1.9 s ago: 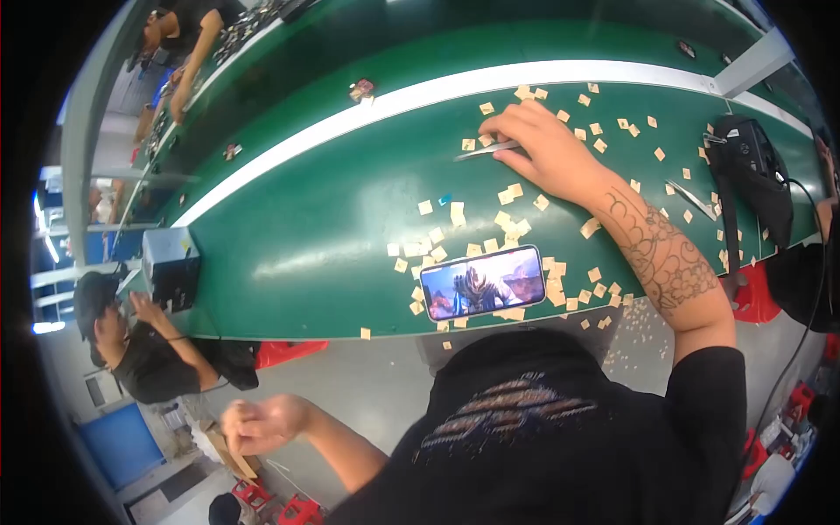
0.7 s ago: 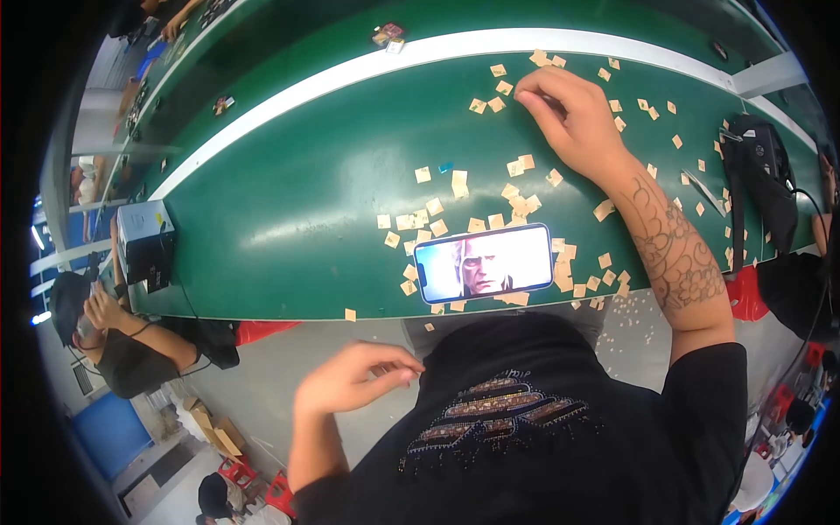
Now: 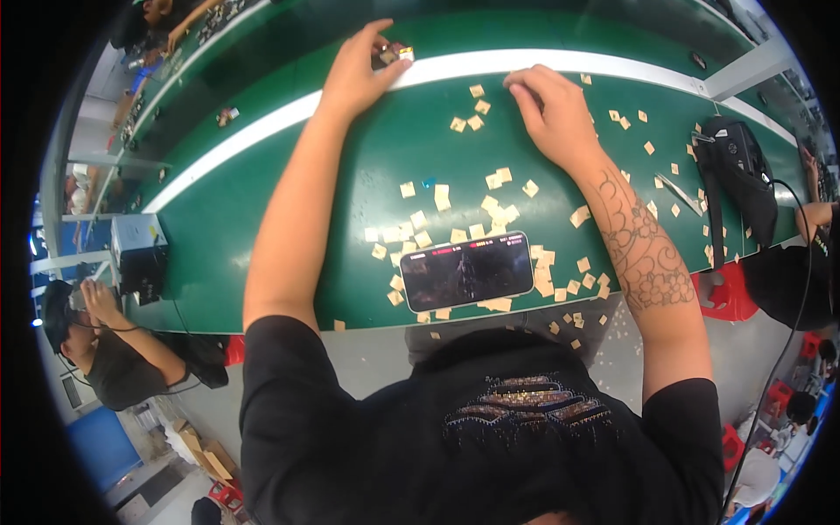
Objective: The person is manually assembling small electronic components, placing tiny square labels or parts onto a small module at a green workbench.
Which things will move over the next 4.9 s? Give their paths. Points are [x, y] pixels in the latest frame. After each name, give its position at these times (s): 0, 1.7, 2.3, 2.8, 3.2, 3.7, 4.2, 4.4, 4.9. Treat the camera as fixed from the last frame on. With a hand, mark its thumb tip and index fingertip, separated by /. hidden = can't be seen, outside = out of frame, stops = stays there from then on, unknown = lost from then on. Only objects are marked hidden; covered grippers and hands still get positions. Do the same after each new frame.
metal tweezers: hidden [497, 130] [496, 143] [502, 111] [504, 118] [520, 119] [523, 135] [505, 136] [504, 146]
small black module with battery: [391, 54] [473, 130] [471, 133] [464, 139] [462, 141] [468, 144] [463, 145] [461, 144] [453, 146]
tan square backing paper: hidden [489, 139] [483, 140] [482, 110] [483, 114] [492, 109] [500, 129] [476, 134] [480, 139]
left hand: [408, 64]/[390, 25] [462, 156]/[467, 86] [465, 157]/[475, 112] [460, 165]/[464, 124] [458, 164]/[461, 124] [450, 165]/[465, 144] [451, 168]/[467, 149] [450, 169]/[465, 150] [449, 166]/[458, 133]
right hand: [516, 88]/[511, 84] [514, 126]/[510, 118] [509, 140]/[507, 131] [491, 119]/[486, 97] [492, 139]/[489, 126] [493, 128]/[491, 122] [511, 144]/[497, 123] [490, 141]/[485, 130] [485, 149]/[479, 134]

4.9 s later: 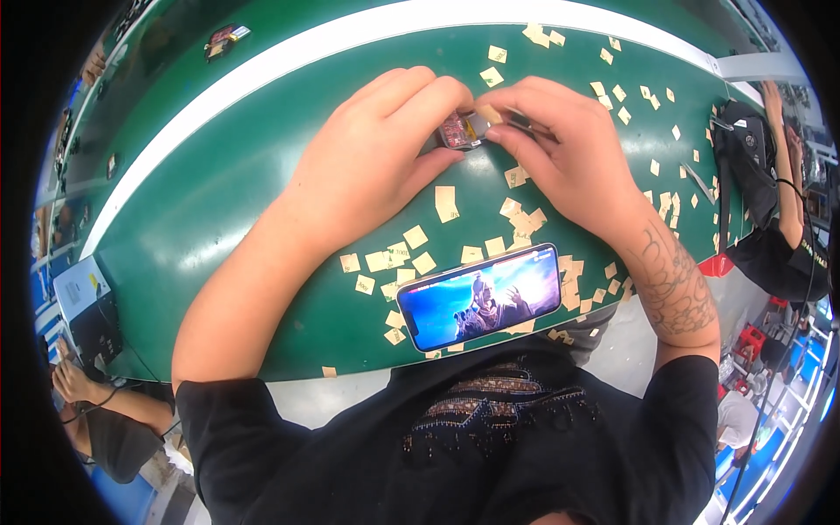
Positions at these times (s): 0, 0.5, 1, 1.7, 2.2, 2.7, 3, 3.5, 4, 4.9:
metal tweezers: [525, 125] [515, 119] [526, 101] [536, 79] [556, 59] [550, 60] [530, 90] [483, 165] [527, 116] [471, 121]
small black module with battery: [462, 130] [455, 133] [495, 125] [490, 42] outside stops
small black module with battery: [220, 42] [220, 42] [220, 42] [220, 42] [266, 14] outside [448, 151] [415, 191] [402, 193] [413, 218]
tan square backing paper: [490, 114] [477, 109] [490, 87] [509, 56] [535, 37] [527, 29] hidden hidden hidden hidden
tan square backing paper: hidden hidden hidden hidden hidden hidden [425, 148] [445, 178] [494, 93] [474, 128]
left hand: [444, 151]/[462, 108] [450, 150]/[456, 96] [455, 141]/[462, 85] [417, 59]/[414, 41] outside [305, 14]/outside [436, 170]/[431, 103] [426, 195]/[431, 144] [427, 200]/[431, 140] [421, 208]/[432, 159]
right hand: [497, 129]/[488, 107] [486, 126]/[480, 109] [478, 123]/[483, 100] [512, 95]/[507, 78] [537, 58]/[529, 46] [533, 59]/[533, 60] [531, 76]/[504, 60] [503, 162]/[491, 151] [482, 130]/[482, 107] [462, 153]/[460, 130]

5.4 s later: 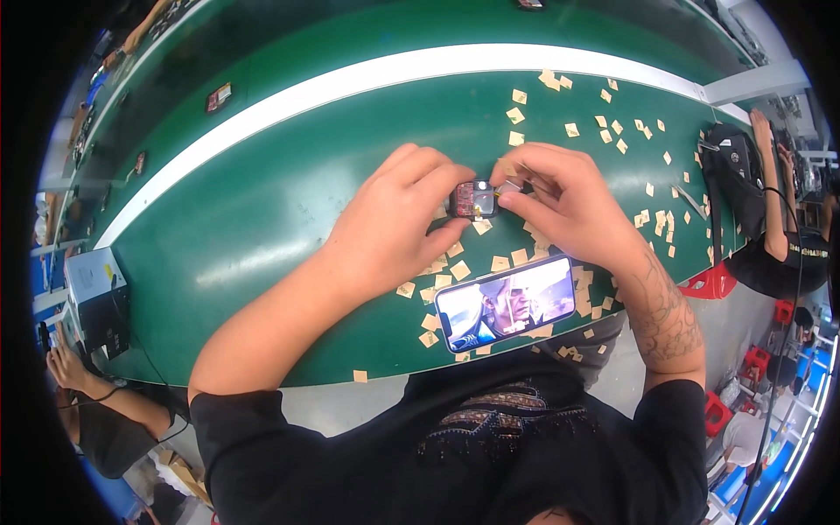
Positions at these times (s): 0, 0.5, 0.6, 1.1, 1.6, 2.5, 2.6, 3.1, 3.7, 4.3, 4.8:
metal tweezers: [535, 180] [542, 184] [522, 187] [524, 197] [510, 190] [524, 153] [519, 151] [547, 114] [565, 118] [566, 124] [501, 179]
small black module with battery: [474, 199] [478, 196] [476, 195] [475, 203] [474, 201] [497, 179] [500, 172] [482, 85] [461, 3] [461, 3] hidden
small black module with battery: [218, 97] [218, 97] [218, 97] [218, 97] [218, 97] [218, 97] [218, 97] [218, 97] [304, 51] [479, 169] [476, 172]
tan square backing paper: [512, 169] hidden hidden hidden hidden [503, 131] [496, 124] [529, 98] hidden hidden hidden
left hand: [453, 220]/[468, 181] [455, 221]/[477, 198] [454, 220]/[476, 197] [460, 223]/[474, 188] [464, 222]/[477, 178] [460, 193]/[483, 154] [469, 192]/[486, 147] [449, 84]/[449, 70] [331, 50]/[337, 16] [472, 196]/[506, 133] [464, 198]/[498, 127]
right hand: [508, 200]/[499, 179] [516, 200]/[503, 179] [509, 196]/[492, 174] [498, 204]/[489, 183] [497, 194]/[490, 183] [486, 182]/[483, 156] [487, 176]/[485, 160] [521, 127]/[522, 100] [549, 110]/[546, 108] [551, 122]/[540, 112] [520, 180]/[513, 171]

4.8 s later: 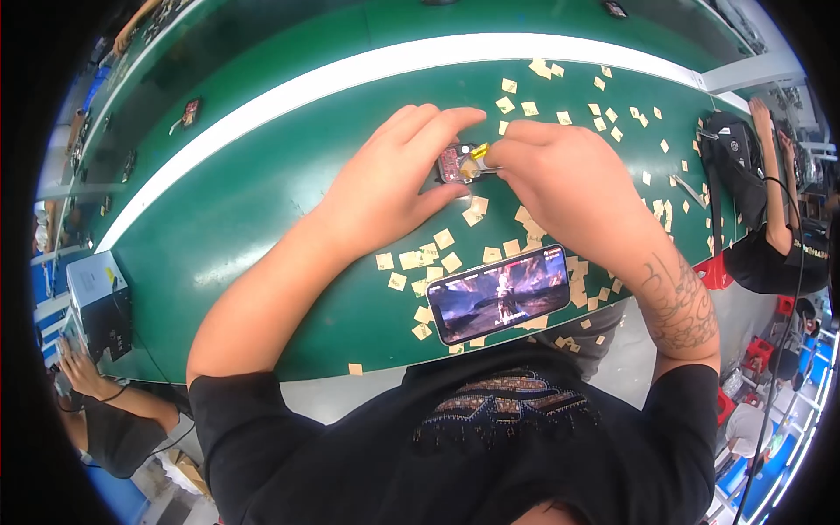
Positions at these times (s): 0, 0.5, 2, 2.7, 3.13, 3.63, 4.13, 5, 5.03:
metal tweezers: [490, 169] [514, 151] [487, 172] [492, 168] [529, 142] [528, 148] [515, 151] [503, 166] [503, 166]
small black module with battery: [461, 163] [459, 161] [460, 177] [461, 173] [467, 176] [475, 174] [470, 172] [459, 179] [459, 179]
tan square backing paper: [469, 169] [471, 166] [474, 174] [475, 169] [508, 131] hidden hidden [465, 167] [465, 168]
left hand: [454, 188]/[485, 117] [454, 191]/[477, 122] [452, 196]/[471, 154] [454, 189]/[472, 148] [452, 194]/[471, 152] [454, 197]/[468, 170] [449, 196]/[466, 173] [455, 196]/[466, 157] [455, 197]/[466, 156]
right hand: [509, 170]/[501, 161] [511, 170]/[499, 144] [523, 193]/[511, 175] [528, 197]/[513, 174] [545, 161]/[541, 144] [500, 165]/[486, 144] [498, 163]/[490, 147] [489, 175]/[482, 161] [490, 174]/[483, 161]

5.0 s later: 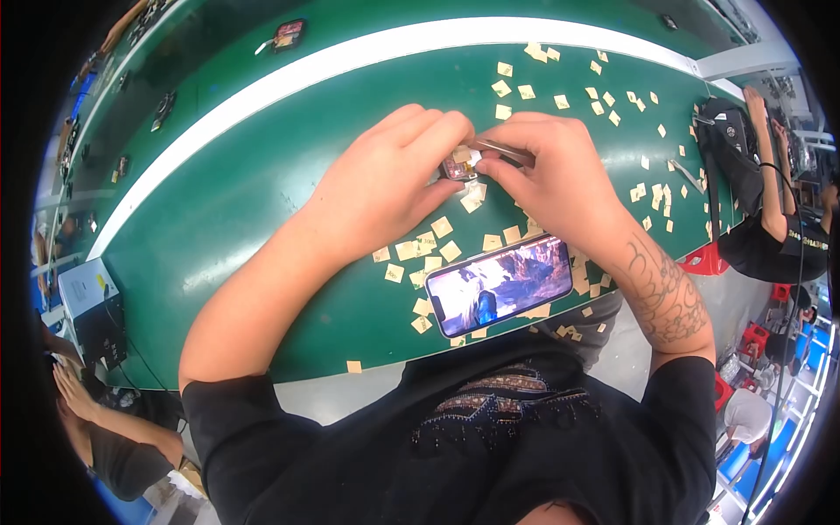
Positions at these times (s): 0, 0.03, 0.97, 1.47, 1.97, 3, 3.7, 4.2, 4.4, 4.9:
metal tweezers: [501, 151] [502, 151] [511, 110] [501, 111] [565, 3] hidden hidden [498, 155] stops
small black module with battery: [459, 163] [460, 163] [485, 147] [485, 152] [538, 14] [593, 1] stops
small black module with battery: [287, 34] [287, 34] [287, 34] [287, 34] [287, 34] [487, 147] [469, 143] stops
left hand: [453, 183]/[464, 142] [453, 184]/[464, 141] [460, 159]/[455, 130] [435, 126]/[437, 119] [409, 111]/[416, 95] [461, 163]/[494, 117] [458, 171]/[474, 124] stops
right hand: [487, 161]/[480, 147] [488, 160]/[481, 147] [477, 150]/[478, 137] [474, 150]/[474, 141] [545, 17]/[547, 15] [573, 124]/[560, 115] [523, 162]/[510, 152] [508, 157]/[507, 150] [511, 159]/[508, 151] [530, 166]/[514, 145]

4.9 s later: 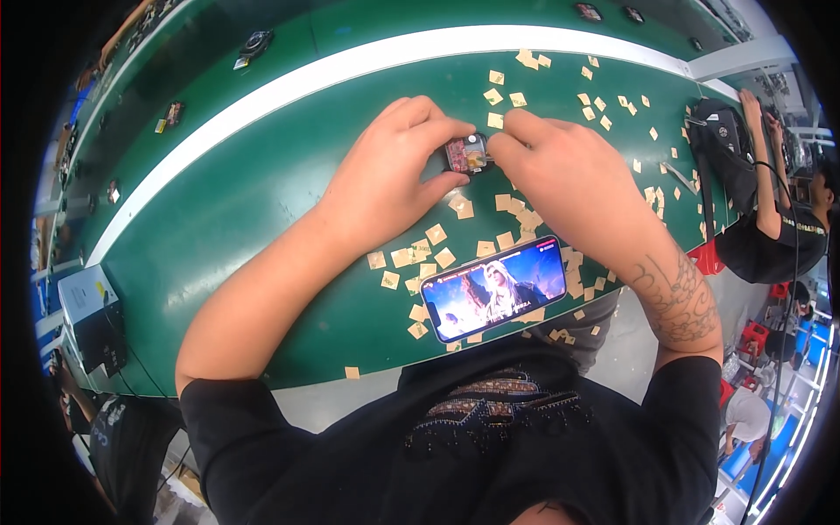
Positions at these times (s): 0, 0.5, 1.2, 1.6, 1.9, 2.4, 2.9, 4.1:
metal tweezers: [490, 160] [536, 153] [537, 146] [528, 143] [505, 140] [509, 146] [529, 131] hidden
small black module with battery: [466, 154] [470, 154] [473, 156] [470, 156] [469, 162] [465, 158] [479, 145] outside
small black module with battery: [255, 45] [255, 45] [255, 45] [255, 45] [255, 45] [255, 45] [255, 45] [432, 5]
tan square backing paper: [475, 160] [515, 162] [507, 137] [497, 147] [475, 141] [480, 142] [503, 110] hidden
left hand: [453, 178]/[470, 130] [459, 176]/[471, 135] [451, 182]/[469, 159] [457, 185]/[467, 162] [456, 185]/[465, 160] [456, 179]/[467, 136] [463, 171]/[470, 123] [405, 20]/outside
right hand: [523, 173]/[507, 153] [520, 154]/[508, 133] [506, 157]/[503, 138] [512, 161]/[501, 138] [493, 162]/[484, 140] [490, 157]/[486, 144] [483, 156]/[490, 141] [572, 78]/[567, 76]

